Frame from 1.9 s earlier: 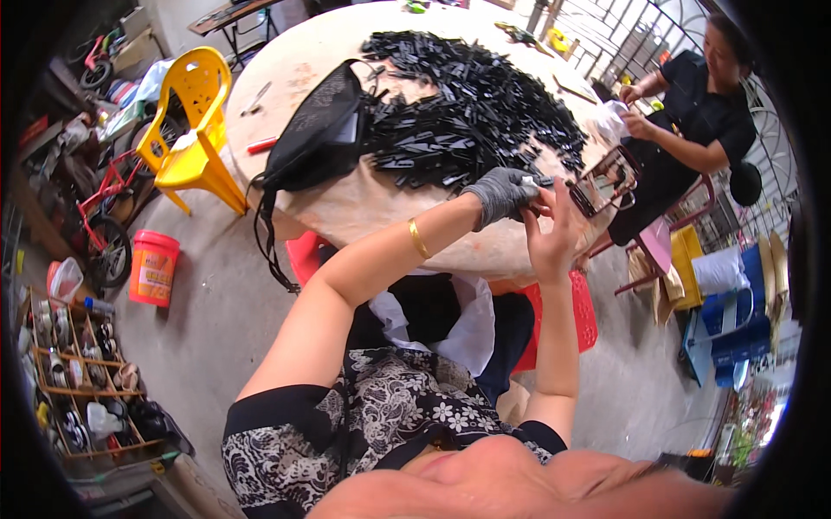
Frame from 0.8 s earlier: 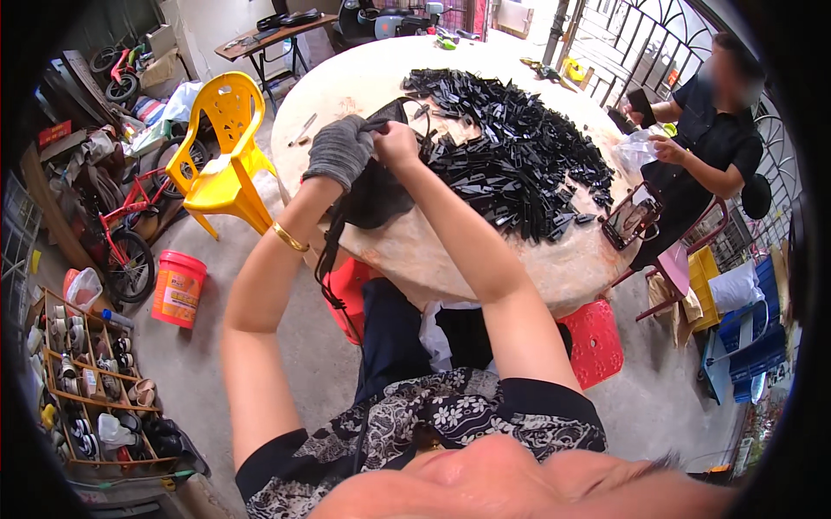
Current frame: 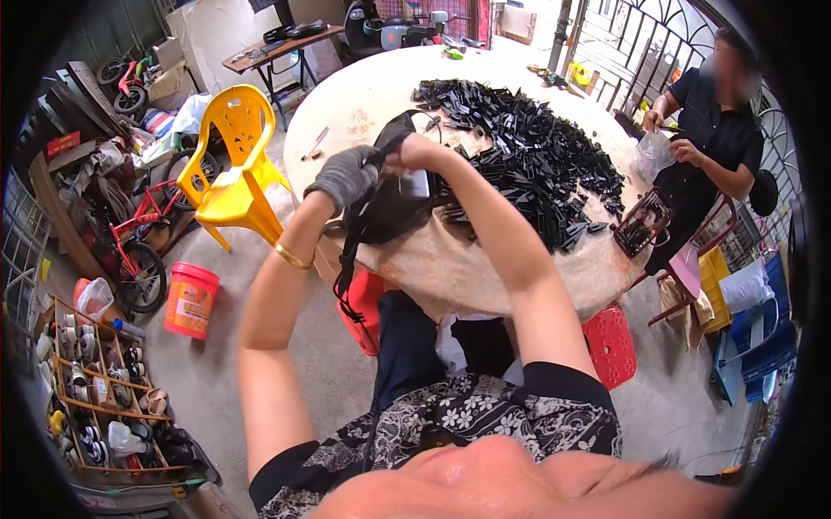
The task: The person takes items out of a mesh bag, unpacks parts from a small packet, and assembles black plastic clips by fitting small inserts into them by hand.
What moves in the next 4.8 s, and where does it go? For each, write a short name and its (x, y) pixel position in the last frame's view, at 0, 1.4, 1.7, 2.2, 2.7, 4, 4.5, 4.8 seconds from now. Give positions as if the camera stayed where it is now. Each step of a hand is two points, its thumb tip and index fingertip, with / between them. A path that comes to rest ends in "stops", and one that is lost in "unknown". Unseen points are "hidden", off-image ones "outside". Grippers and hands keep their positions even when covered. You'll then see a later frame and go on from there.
black mesh bag with strap: (390, 188) (407, 181) (395, 174) (408, 169) (411, 170) (412, 167) (404, 161) (398, 162)
left hand: (370, 171)/(377, 160) (427, 131)/(427, 126) (391, 116)/(391, 114) (417, 192)/(438, 195) (418, 188)/(426, 190) (404, 214)/(410, 213) (416, 198)/(397, 166) (381, 164)/(375, 156)
right hand: (386, 166)/(391, 168) (458, 144)/(460, 145) (429, 211)/(430, 209) (442, 208)/(443, 208) (405, 254)/(413, 254) (406, 265)/(414, 263) (448, 298)/(449, 291) (494, 316)/(494, 312)

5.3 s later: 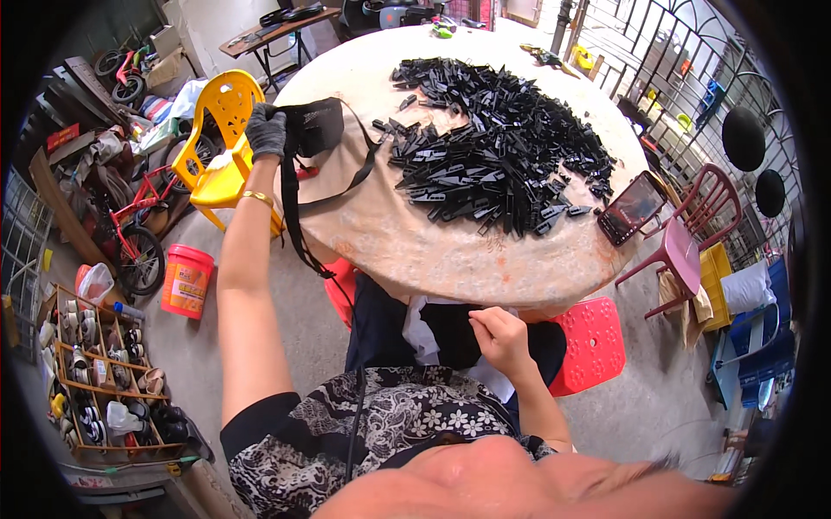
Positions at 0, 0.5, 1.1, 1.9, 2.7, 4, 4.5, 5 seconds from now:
left hand: (279, 114)/(275, 113) (284, 137)/(282, 126) (276, 175)/(276, 136) (458, 157)/(446, 137) (516, 248)/(526, 206) (519, 231)/(525, 213) stops
right hand: (475, 322)/(475, 316) (495, 313)/(495, 306) (508, 322)/(511, 317) (549, 148)/(567, 137) (535, 180)/(539, 167) (596, 251)/(602, 238) (601, 249)/(606, 233) (614, 251)/(617, 237)

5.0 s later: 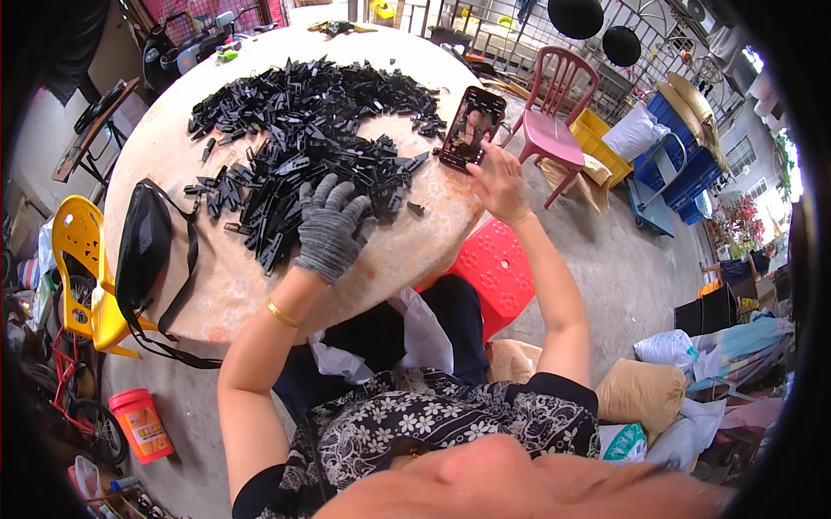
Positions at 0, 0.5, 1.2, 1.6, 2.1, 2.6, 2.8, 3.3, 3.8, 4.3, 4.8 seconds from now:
left hand: (366, 222)/(363, 203) (366, 222)/(363, 203) (364, 221)/(360, 204) (366, 222)/(365, 204) (362, 218)/(361, 201) (355, 210)/(352, 194) (349, 207)/(344, 192) (349, 205)/(346, 190) (349, 204)/(344, 189) (345, 205)/(341, 192) (354, 206)/(352, 190)
right hand: (476, 181)/(472, 167) (470, 183)/(468, 165) (434, 169)/(441, 149) (441, 180)/(448, 163) (441, 182)/(448, 167) (446, 184)/(452, 170) (404, 292)/(399, 290) (374, 509)/(356, 491) (357, 508)/(339, 491) (346, 410)/(339, 399) (629, 460)/(628, 466)

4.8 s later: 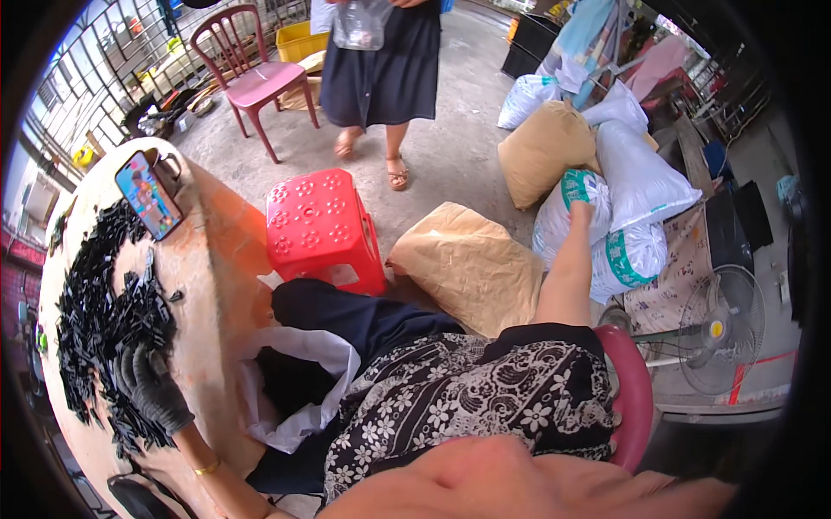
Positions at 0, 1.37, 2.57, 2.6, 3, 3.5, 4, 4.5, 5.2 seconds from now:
left hand: (151, 355)/(138, 347) (149, 350)/(139, 346) (138, 355)/(125, 353) (139, 353)/(125, 352) (131, 358)/(115, 358) stops
right hand: (575, 203)/(580, 206) (528, 178)/(528, 177) (300, 398)/(273, 393) (299, 397)/(271, 390) (340, 406)/(316, 405) (310, 412)/(299, 408) (302, 180)/(304, 156) (388, 21)/(422, 10) (291, 304)/(277, 284)

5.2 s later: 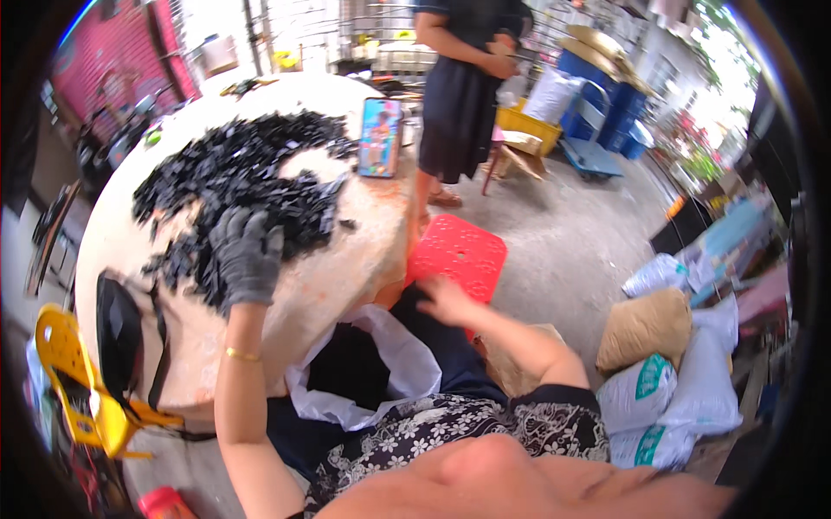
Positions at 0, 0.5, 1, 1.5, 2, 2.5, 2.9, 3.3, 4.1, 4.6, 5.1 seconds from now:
left hand: (275, 231)/(262, 216) (276, 233)/(246, 206) (318, 261)/(320, 247) (265, 232)/(229, 209) (308, 253)/(297, 218) (299, 256)/(289, 224) stops

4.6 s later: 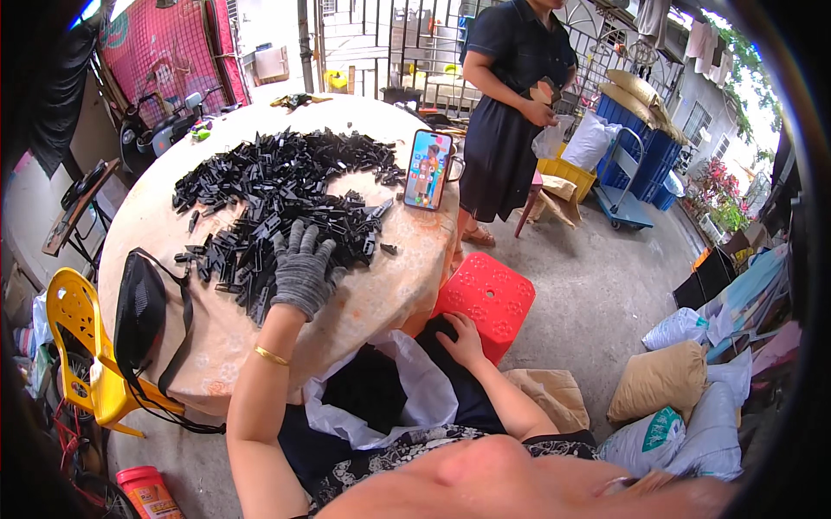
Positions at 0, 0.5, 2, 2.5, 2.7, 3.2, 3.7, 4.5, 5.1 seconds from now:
left hand: (338, 274)/(328, 244) (336, 273)/(327, 244) (335, 273)/(326, 244) (336, 272)/(325, 242) (336, 269)/(324, 241) (334, 266)/(322, 237) (331, 268)/(318, 237) stops

